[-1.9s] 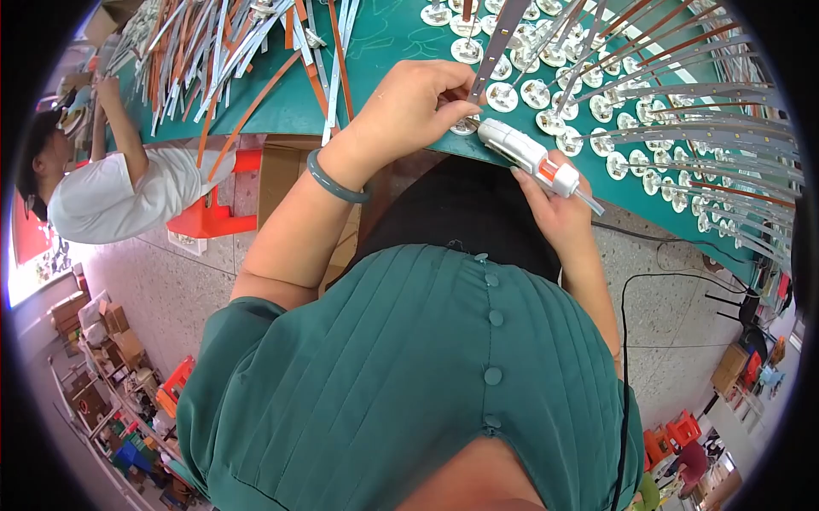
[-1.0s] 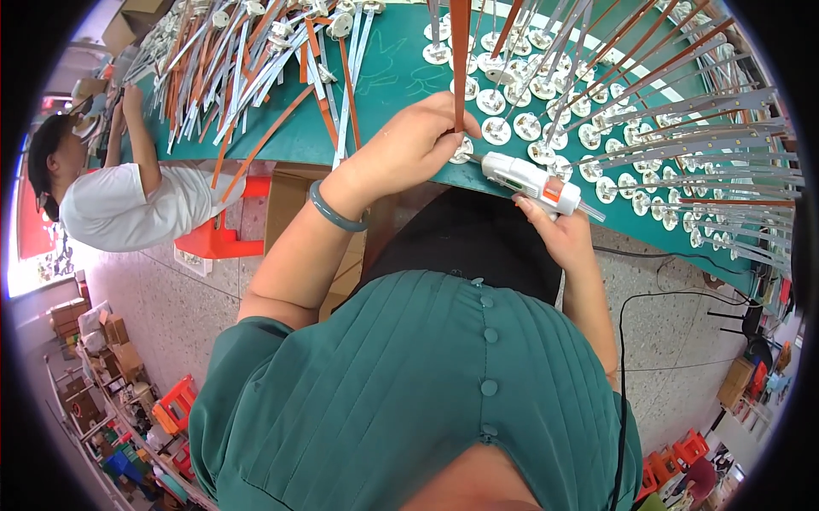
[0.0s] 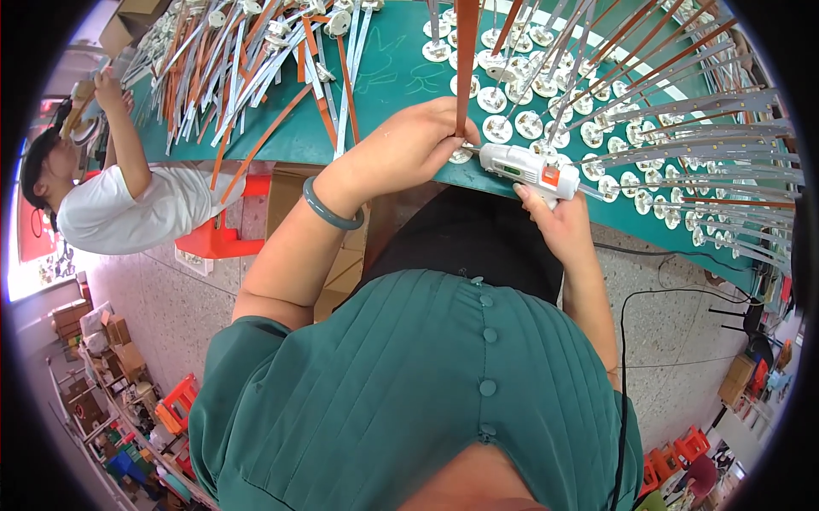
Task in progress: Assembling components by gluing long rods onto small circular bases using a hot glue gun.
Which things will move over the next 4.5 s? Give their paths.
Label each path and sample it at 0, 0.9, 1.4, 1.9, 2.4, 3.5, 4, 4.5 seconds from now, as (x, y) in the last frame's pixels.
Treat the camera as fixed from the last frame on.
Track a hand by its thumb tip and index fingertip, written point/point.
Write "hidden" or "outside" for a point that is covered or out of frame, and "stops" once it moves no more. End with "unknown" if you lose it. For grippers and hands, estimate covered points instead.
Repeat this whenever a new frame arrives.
white hot glue gun: (529, 170) (555, 186) (559, 191) (562, 192) (559, 192) (543, 181) (536, 176) (532, 170)
LED strip on round base: (465, 70) (432, 16) outside stops
LED strip on round base: hidden hidden hidden hidden hidden (437, 168) (487, 61) (489, 65)
left hand: (458, 137)/(471, 139) (441, 51)/(434, 49) (443, 176)/(451, 161) (261, 22)/(262, 16) outside (458, 117)/(461, 109) (462, 118)/(458, 113) (469, 125)/(452, 123)
right hand: (521, 189)/(526, 177) (545, 205)/(544, 177) (550, 212)/(547, 182) (554, 213)/(550, 184) (549, 213)/(548, 187) (535, 204)/(534, 179) (527, 198)/(531, 175) (521, 192)/(530, 170)

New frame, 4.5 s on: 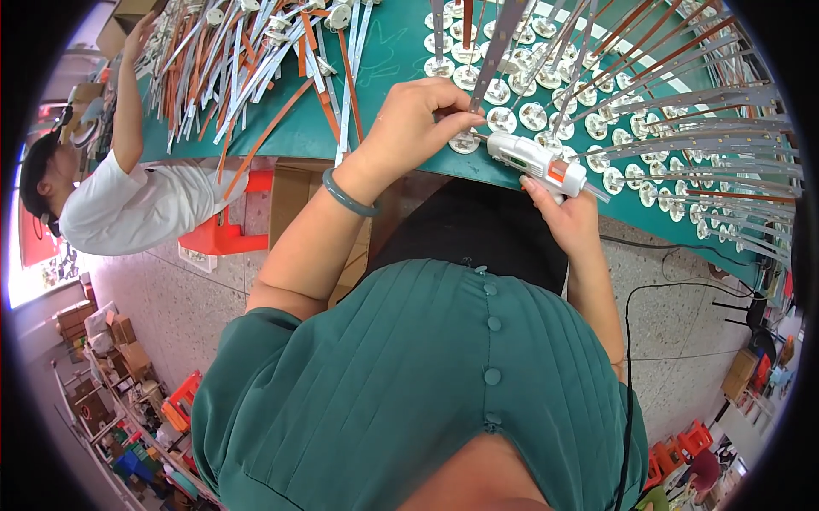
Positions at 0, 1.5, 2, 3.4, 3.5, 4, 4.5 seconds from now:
white hot glue gun: (536, 162) (541, 169) (536, 164) (563, 175) stops
LED strip on round base: (493, 57) (454, 62) (498, 62) (489, 22) (512, 21) (500, 37) (500, 37)
left hand: (473, 117)/(456, 116) (467, 120)/(483, 113) (477, 126)/(490, 118) (478, 91)/(479, 80) (476, 96)/(475, 79) (367, 40)/(350, 37) (354, 16)/(354, 13)
right hand: (526, 185)/(535, 162) (533, 191)/(537, 169) (528, 187)/(533, 168) (550, 200)/(547, 170) stops

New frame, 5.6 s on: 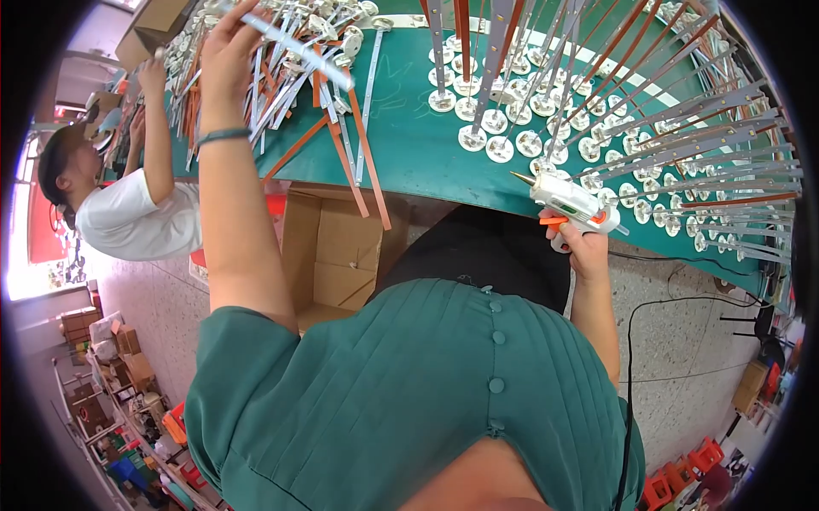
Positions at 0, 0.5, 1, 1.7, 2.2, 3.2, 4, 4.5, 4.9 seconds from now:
white hot glue gun: (572, 203) (568, 204) (548, 200) (522, 192) (537, 202) (518, 194) (542, 194) (538, 192) (529, 196)
LED strip on round base: (292, 45) (308, 109) (469, 93) (381, 135) (452, 107) (478, 100) (461, 96) (489, 91) (484, 93)
left hand: (250, 17)/(257, 0) (396, 131)/(393, 130) (466, 168)/(462, 159) (433, 161)/(436, 153) (453, 164)/(457, 160) (458, 163)/(460, 157) (453, 168)/(460, 162) (465, 166)/(479, 164) (464, 168)/(475, 162)
right hand: (561, 224)/(555, 196) (557, 227)/(552, 198) (539, 223)/(539, 194) (514, 222)/(519, 198) (527, 222)/(533, 209) (516, 214)/(523, 204) (534, 215)/(534, 189) (529, 214)/(534, 193) (523, 216)/(528, 198)

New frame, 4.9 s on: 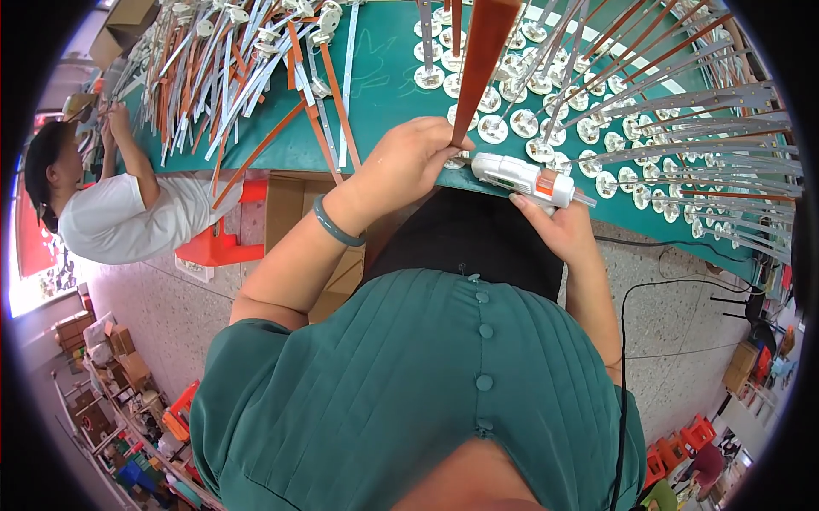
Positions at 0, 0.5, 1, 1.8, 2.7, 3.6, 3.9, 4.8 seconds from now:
white hot glue gun: (523, 179) (514, 183) (519, 184) (562, 192) stops
LED strip on round base: (477, 70) (473, 75) (468, 73) (300, 58) (414, 19) (407, 11) (407, 11) outside
left hand: (454, 151)/(465, 144) (455, 149)/(467, 145) (455, 151)/(465, 146) (377, 97)/(383, 91) (416, 75)/(440, 55) (396, 116)/(399, 97) (412, 156)/(411, 152) (412, 59)/(405, 27)
right hand: (518, 200)/(522, 181) (511, 200)/(526, 198) (517, 207)/(528, 197) (551, 214)/(543, 188) (551, 214)/(545, 189) (546, 218)/(547, 187) (545, 219)/(545, 187) (549, 214)/(545, 188)

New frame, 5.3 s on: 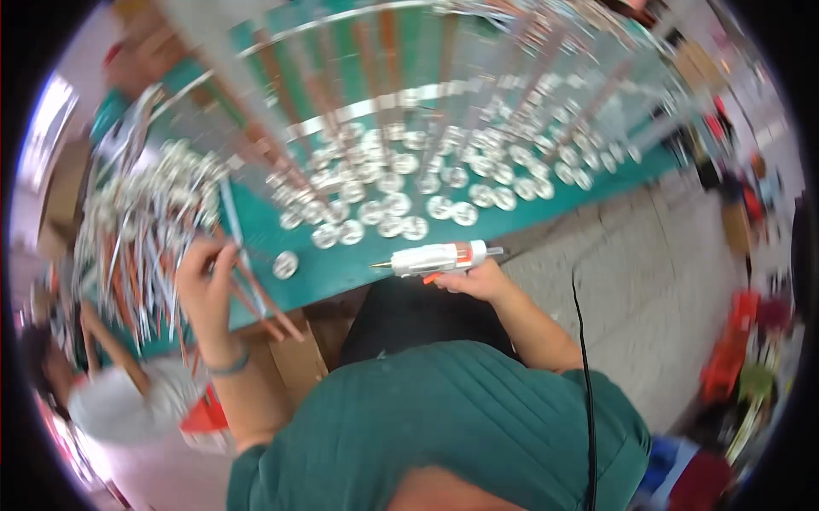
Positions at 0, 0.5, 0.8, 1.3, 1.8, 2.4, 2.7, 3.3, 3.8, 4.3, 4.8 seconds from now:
white hot glue gun: (439, 258) (688, 264) (737, 242) (638, 162) hidden hidden hidden hidden hidden hidden hidden
LED strip on round base: (218, 239) (169, 254) (149, 258) (128, 293) (282, 223) (305, 224) (331, 209) (323, 221) (337, 220) (373, 197) (292, 258)
left hand: (229, 245)/(227, 247) (180, 255)/(185, 260) (159, 255)/(165, 262) (144, 287)/(150, 292) (319, 294)/(308, 293) (317, 282)/(306, 278) (276, 261)/(269, 260) (348, 265)/(333, 264) (317, 269)/(317, 268) (99, 402)/(94, 393) (281, 321)/(268, 292)
right hand: (440, 283)/(434, 265) (694, 264)/(688, 259) (722, 227)/(725, 231) (656, 162)/(655, 179) (472, 310)/(480, 294) (332, 276)/(332, 268) (339, 272)/(338, 269) (356, 272)/(354, 264) (353, 275)/(353, 273) (366, 275)/(345, 277) (328, 302)/(300, 296)

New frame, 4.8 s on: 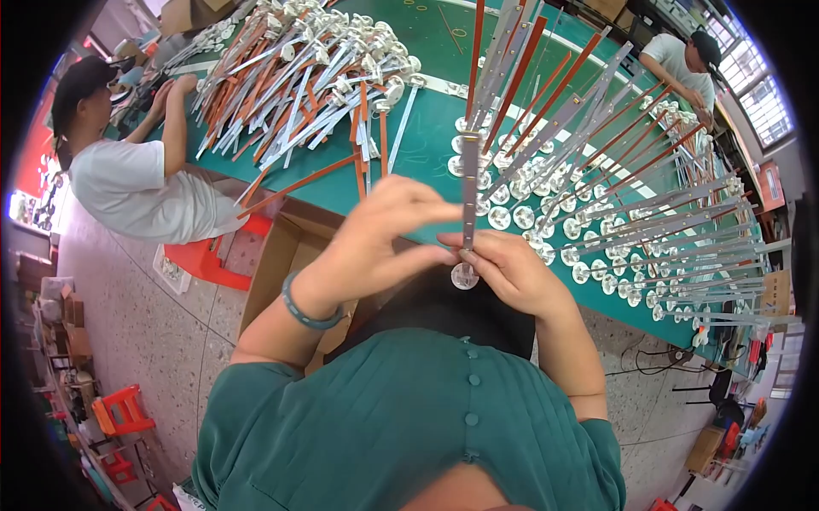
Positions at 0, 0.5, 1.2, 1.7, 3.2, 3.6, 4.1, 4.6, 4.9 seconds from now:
white hot glue gun: hidden hidden hidden hidden (695, 386) (607, 324) (522, 271) (520, 263) (519, 262)
LED strip on round base: (470, 198) (405, 39) (474, 44) hidden hidden hidden hidden hidden hidden
LED strip on round base: (399, 134) (399, 134) (399, 134) hidden (380, 129) (500, 171) (522, 181) stops
left hand: (425, 241)/(444, 209) (418, 58)/(422, 51) (475, 51)/(472, 41) (419, 102)/(420, 88) (392, 164)/(395, 159) (467, 226)/(467, 216) (483, 228)/(483, 220) stops
right hand: (471, 256)/(448, 233) (500, 306)/(494, 261) (543, 319)/(547, 292) (535, 324)/(539, 300) (683, 372)/(685, 375) (586, 343)/(584, 322) (517, 293)/(519, 280) (514, 283)/(517, 272) (513, 282)/(517, 271)

